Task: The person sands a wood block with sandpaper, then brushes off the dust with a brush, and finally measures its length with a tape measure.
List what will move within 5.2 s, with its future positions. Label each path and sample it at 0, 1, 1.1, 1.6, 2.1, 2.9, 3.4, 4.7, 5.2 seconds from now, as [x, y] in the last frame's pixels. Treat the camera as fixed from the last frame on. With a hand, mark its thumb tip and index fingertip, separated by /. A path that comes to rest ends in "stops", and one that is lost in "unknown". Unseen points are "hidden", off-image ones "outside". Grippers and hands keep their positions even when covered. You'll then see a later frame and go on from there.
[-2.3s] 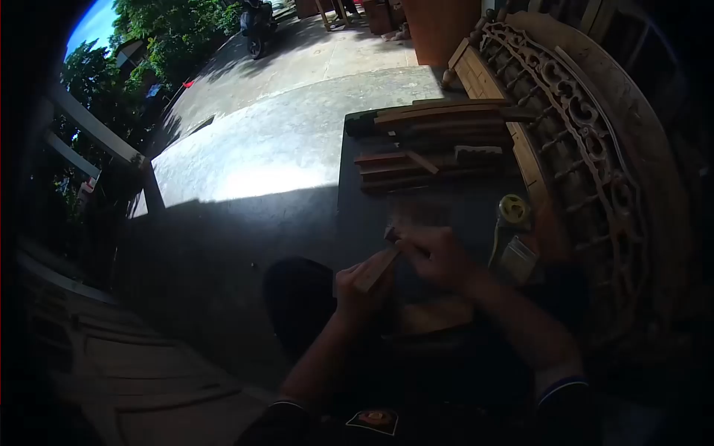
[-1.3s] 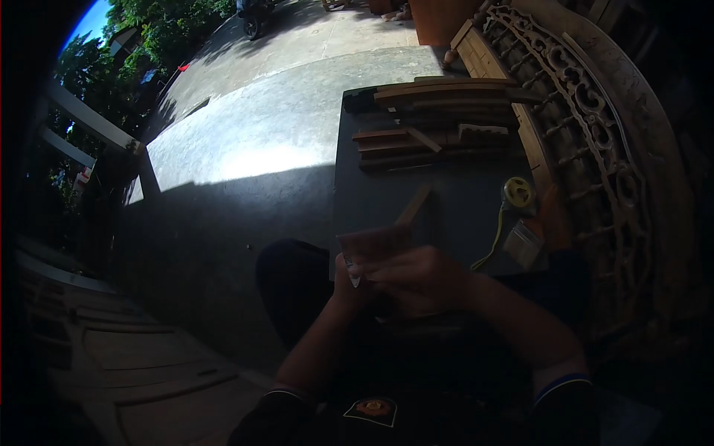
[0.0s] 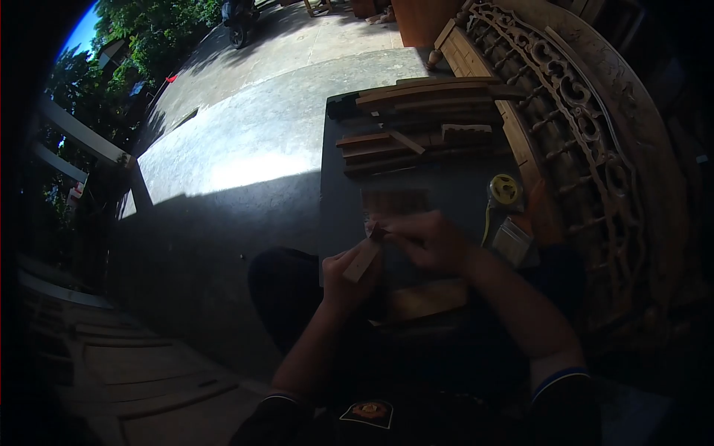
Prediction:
folded sandpaper sheet: [394, 211] [414, 183] [376, 234] [361, 256] [364, 250] [358, 255] [364, 246] [467, 175] [414, 192]
left hand: [381, 252]/[376, 238] [379, 251]/[375, 245] [378, 257]/[375, 247] [377, 263]/[370, 258] [384, 263]/[380, 249] [376, 255]/[374, 247] [379, 266]/[377, 260] [371, 245]/[364, 231] [381, 253]/[376, 239]
right hand: [390, 242]/[377, 232] [400, 213]/[393, 201] [372, 272]/[358, 262] [368, 295]/[353, 284] [374, 290]/[363, 284] [369, 294]/[351, 284] [374, 293]/[354, 288] [488, 150]/[472, 151] [401, 234]/[388, 214]

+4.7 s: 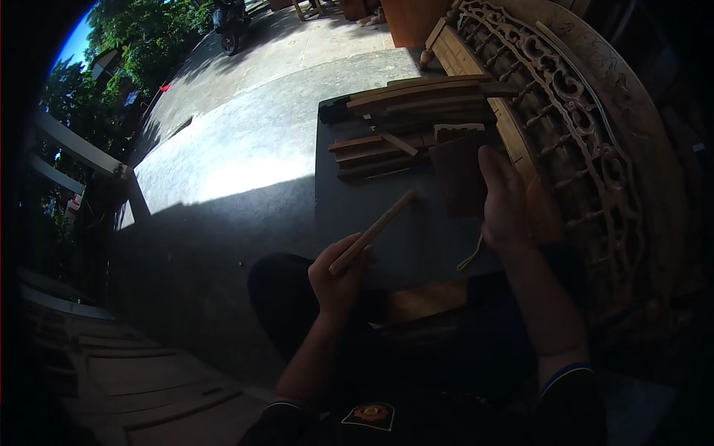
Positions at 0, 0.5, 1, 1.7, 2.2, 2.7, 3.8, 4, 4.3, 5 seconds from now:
thin wooden block: [373, 232] [376, 243] [382, 239] [395, 236] [390, 236] [395, 232] [385, 249] [386, 248] [389, 247] [393, 238]
folded sandpaper sheet: [461, 175] [408, 195] [413, 191] [416, 188] [408, 187] [414, 215] [379, 227] [408, 191] [375, 231] [362, 252]
left hand: [367, 249]/[360, 235] [378, 256]/[372, 242] [386, 254]/[377, 246] [396, 257]/[391, 244] [394, 255]/[387, 237] [410, 243]/[399, 229] [400, 253]/[398, 228] [400, 250]/[396, 232] [398, 256]/[396, 238] [396, 252]/[391, 237]
right hand: [482, 149]/[465, 150] [397, 237]/[383, 217] [401, 225]/[388, 210] [409, 216]/[398, 201] [404, 217]/[392, 198] [419, 225]/[411, 215] [388, 263]/[370, 244] [408, 222]/[399, 205] [381, 264]/[364, 244] [372, 288]/[347, 274]

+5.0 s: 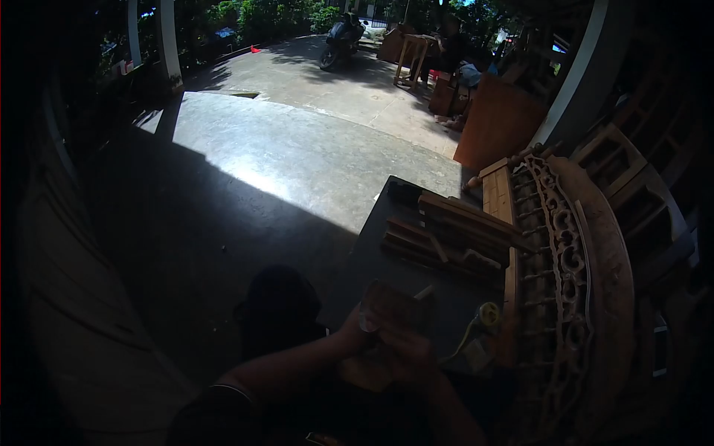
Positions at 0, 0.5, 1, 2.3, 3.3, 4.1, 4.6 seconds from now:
folded sandpaper sheet: [396, 310] [400, 304] [430, 283] [431, 286] [403, 303] [429, 291] [443, 283]
right hand: [386, 339]/[377, 320] [391, 337]/[386, 317] [420, 305]/[420, 287] [415, 309]/[414, 288] [395, 328]/[390, 307] [420, 309]/[418, 292] [425, 301]/[426, 286]

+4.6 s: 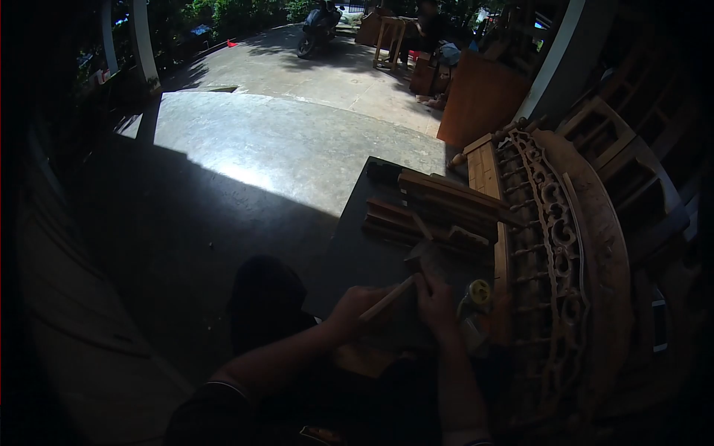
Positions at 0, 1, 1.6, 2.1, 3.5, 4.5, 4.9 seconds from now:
folded sandpaper sheet: [427, 262] [376, 291] [415, 261] [386, 286] [432, 261] [443, 276] [427, 272]
right hand: [410, 282]/[411, 267] [367, 328]/[361, 301] [400, 291]/[400, 271] [380, 314]/[374, 291] [414, 279]/[415, 263] [427, 288]/[426, 277] [413, 293]/[414, 278]

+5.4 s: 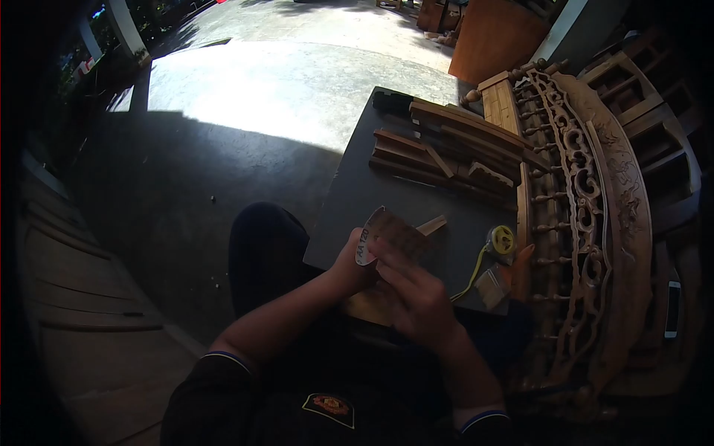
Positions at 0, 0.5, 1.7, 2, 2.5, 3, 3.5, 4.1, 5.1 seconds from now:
folded sandpaper sheet: [390, 239] [432, 211] [422, 216] [396, 232] [433, 205] [382, 243] [432, 205] [466, 216] [434, 220]
left hand: [403, 254]/[404, 244] [409, 257]/[410, 243] [407, 263]/[409, 247] [406, 265]/[407, 247] [410, 255]/[409, 247] [402, 251]/[402, 241] [406, 253]/[406, 246] [414, 252]/[417, 233] [412, 257]/[415, 242]
right hand: [380, 282]/[374, 258] [417, 245]/[416, 223] [413, 251]/[411, 231] [391, 273]/[385, 253] [421, 242]/[420, 222] [379, 282]/[373, 259] [422, 235]/[422, 216] [451, 232]/[452, 219] [428, 251]/[426, 232]

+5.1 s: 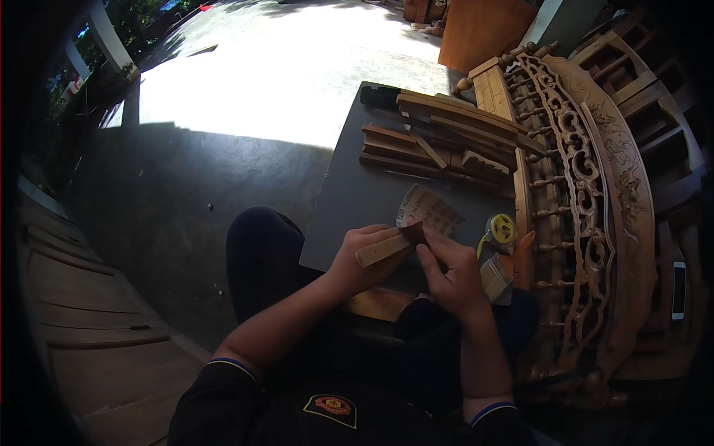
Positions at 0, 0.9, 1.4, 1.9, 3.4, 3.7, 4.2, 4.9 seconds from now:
folded sandpaper sheet: [427, 214] [445, 203] [388, 233] [403, 218] [420, 209] [416, 215] [434, 196] [400, 227]
left hand: [408, 253]/[410, 238] [407, 249]/[409, 235] [402, 250]/[407, 231] [402, 250]/[402, 237] [401, 248]/[408, 228] [403, 250]/[409, 230] [407, 242]/[412, 223] [403, 251]/[406, 241]
right hand: [423, 246]/[421, 226] [429, 232]/[428, 216] [385, 274]/[378, 251] [396, 256]/[391, 234] [412, 243]/[410, 219] [404, 251]/[401, 228] [428, 222]/[427, 205] [391, 269]/[384, 250]

